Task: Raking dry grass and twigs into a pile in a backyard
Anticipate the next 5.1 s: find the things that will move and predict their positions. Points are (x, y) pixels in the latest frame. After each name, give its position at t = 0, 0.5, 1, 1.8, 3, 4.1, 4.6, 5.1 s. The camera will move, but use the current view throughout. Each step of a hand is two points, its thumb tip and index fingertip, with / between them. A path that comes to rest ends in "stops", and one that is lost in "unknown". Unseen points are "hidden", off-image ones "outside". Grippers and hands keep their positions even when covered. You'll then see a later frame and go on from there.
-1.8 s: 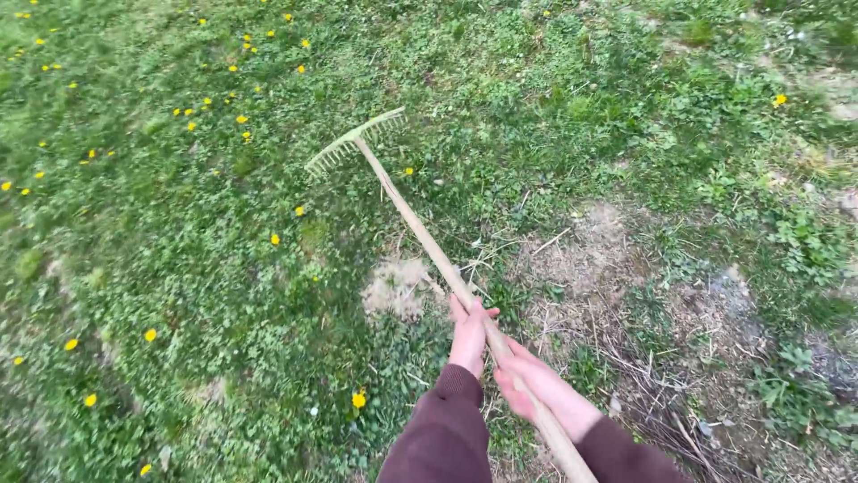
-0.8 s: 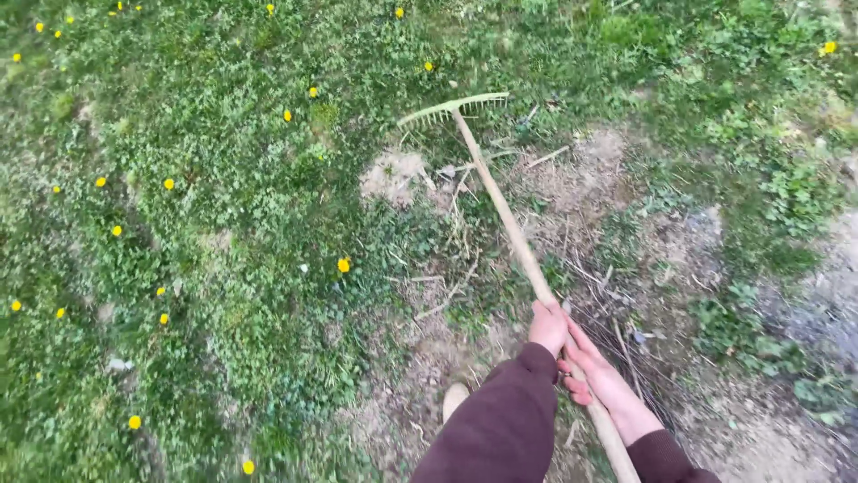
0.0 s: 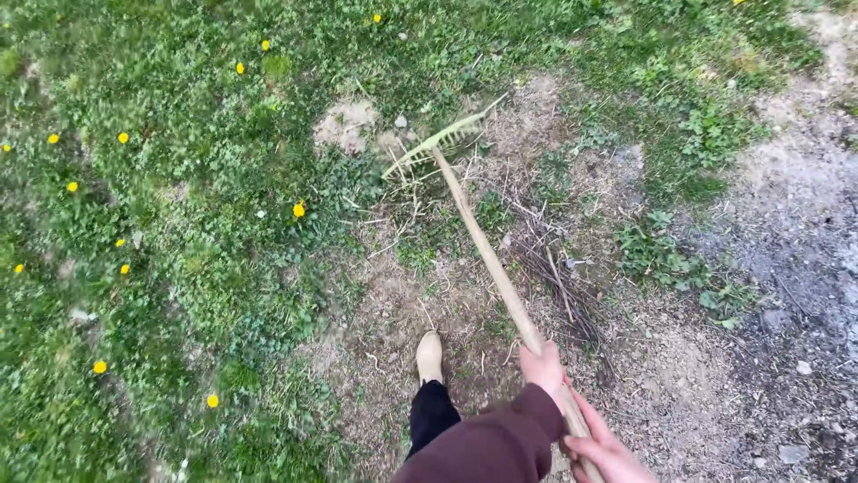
wooden-handled rake with green head: (493, 266) (415, 168) (386, 145) (486, 247) (551, 152) (684, 336) (725, 331) (649, 221)
left hand: (548, 346)/(546, 347) (449, 201)/(447, 211) (416, 171)/(413, 184) (532, 277)/(508, 286) (569, 194)/(562, 202) (701, 377)/(684, 385) (751, 372)/(740, 377) (648, 240)/(628, 238)
right hand: (566, 442)/(570, 390) (448, 242)/(449, 245) (402, 186)/(405, 192) (536, 317)/(533, 321) (589, 197)/(586, 212) (777, 462)/(767, 467) (820, 469)/(780, 438) (701, 266)/(687, 247)

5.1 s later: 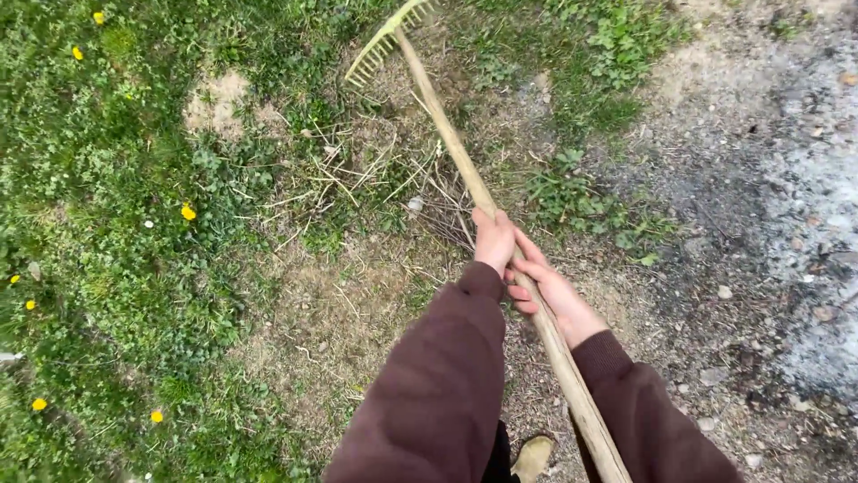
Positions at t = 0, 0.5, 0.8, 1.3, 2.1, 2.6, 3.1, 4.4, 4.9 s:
wooden-handled rake with green head: (480, 195) (484, 237) (517, 339) outside (341, 341) (348, 396) outside (205, 450) (239, 482)
pile of twigs and dry grass: (402, 188) (402, 188) (402, 188) (435, 308) (410, 289) (410, 289) (418, 344) (312, 418) (312, 418)
left hand: (493, 212)/(481, 209) (505, 258)/(486, 257) (531, 352)/(514, 344) outside (377, 345)/(359, 332) (376, 404)/(363, 392) outside (230, 466)/(230, 446) outside
right hand: (512, 256)/(510, 228) (533, 338)/(534, 306) (571, 462)/(566, 419) outside (368, 427)/(375, 388) outside/(392, 460) outside outside/(237, 453) outside

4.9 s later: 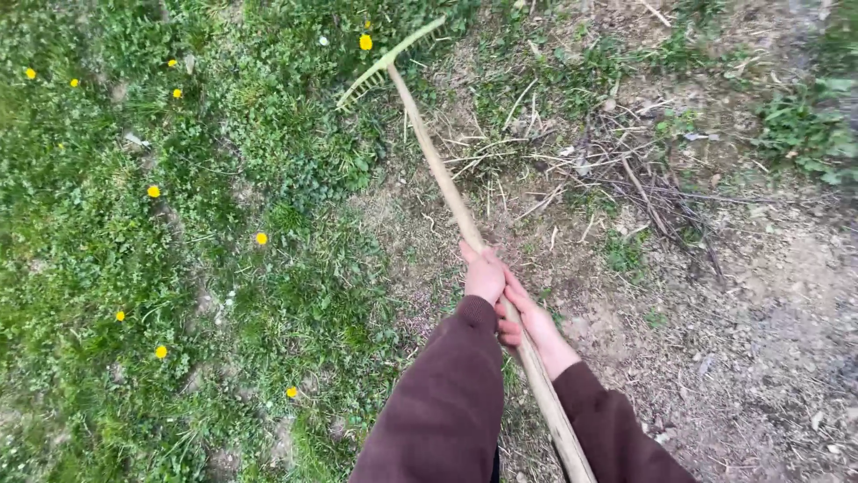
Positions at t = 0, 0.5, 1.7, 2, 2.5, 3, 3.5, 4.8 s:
wooden-handled rake with green head: (465, 224) (551, 348) (681, 290) (671, 189) (668, 195) (731, 362) outside (757, 337)
pile of twigs and dry grass: (603, 168) (647, 230) (627, 178) (627, 178) (627, 178) (627, 178) (793, 376) (768, 271)
left hand: (487, 248)/(462, 243) (568, 364)/(540, 352) (692, 306)/(686, 299) (675, 198)/(669, 198) (678, 224)/(649, 220) (736, 393)/(709, 388) outside (781, 354)/(738, 355)
right hand: (505, 287)/(501, 267) (620, 475)/(605, 431) (727, 470)/(719, 406) (696, 288)/(695, 251) (691, 274)/(697, 242) outside/(773, 457) outside (818, 426)/(786, 409)

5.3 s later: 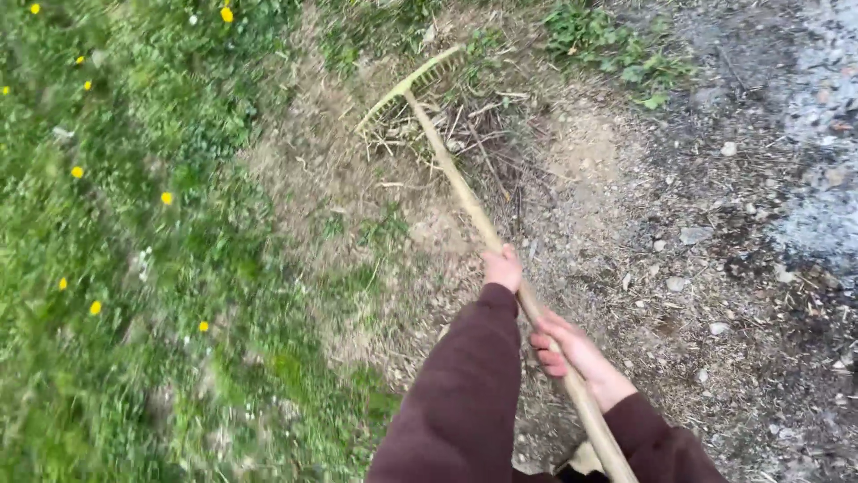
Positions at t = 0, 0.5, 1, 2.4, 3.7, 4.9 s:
wooden-handled rake with green head: (488, 235) (681, 328) (782, 322) (781, 293) (633, 344) outside
pile of twigs and dry grass: (449, 134) (537, 177) (554, 185) (554, 185) (554, 185) (678, 281)
left hand: (506, 246)/(497, 254) (707, 355)/(701, 365) (803, 370)/(803, 370) (802, 317)/(747, 298) (647, 349)/(646, 346) outside
right hand: (533, 316)/(532, 305) outside/(771, 472) outside/(841, 457) outside/(842, 367) (729, 449)/(696, 406) outside

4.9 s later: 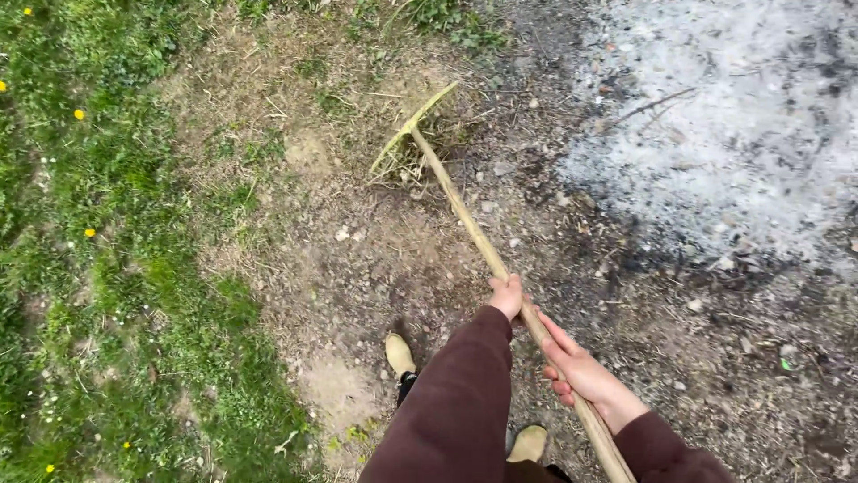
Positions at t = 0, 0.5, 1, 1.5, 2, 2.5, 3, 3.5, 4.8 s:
wooden-handled rake with green head: (493, 260) (642, 289) (456, 232) (386, 238) (490, 286) (683, 324) (654, 289) (501, 195) (612, 316)
pile of twigs and dry grass: (422, 150) (533, 158) (512, 149) (512, 149) (512, 149) (669, 171) (613, 146) stops
left hand: (514, 273)/(510, 282) (662, 308)/(658, 311) (474, 245)/(476, 251) (409, 251)/(407, 257) (504, 287)/(500, 296) (693, 337)/(684, 338) (670, 304)/(659, 302) (512, 203)/(507, 205) (616, 330)/(605, 336)
right hand: (541, 341)/(537, 312) (698, 422)/(698, 371) (497, 309)/(494, 273) (408, 281)/(411, 258) (539, 359)/(531, 319) (762, 474)/(753, 408) (711, 431)/(704, 369) (546, 317)/(550, 274) (695, 447)/(680, 407)

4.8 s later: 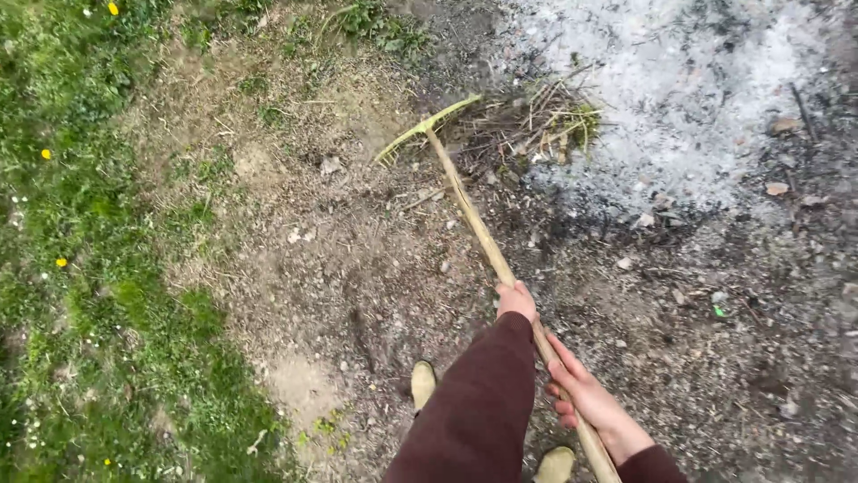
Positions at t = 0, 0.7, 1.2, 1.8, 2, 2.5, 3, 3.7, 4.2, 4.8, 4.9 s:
wooden-handled rake with green head: (499, 264) (572, 281) (394, 266) (185, 353) (138, 416) outside outside outside outside outside outside
pile of twigs and dry grass: (539, 126) (554, 153) (484, 164) hidden hidden hidden hidden hidden hidden hidden hidden
left hand: (517, 281)/(511, 289) (600, 307)/(602, 320) (436, 288)/(445, 288) (257, 326)/(259, 333) (217, 369)/(222, 375) (128, 465)/(130, 466) (59, 438)/(69, 433) outside outside outside outside
right hand: (549, 362)/(546, 333) (668, 472)/(664, 397) (482, 396)/(474, 337) (262, 406)/(238, 369) (212, 435)/(182, 413) outside outside outside outside outside outside

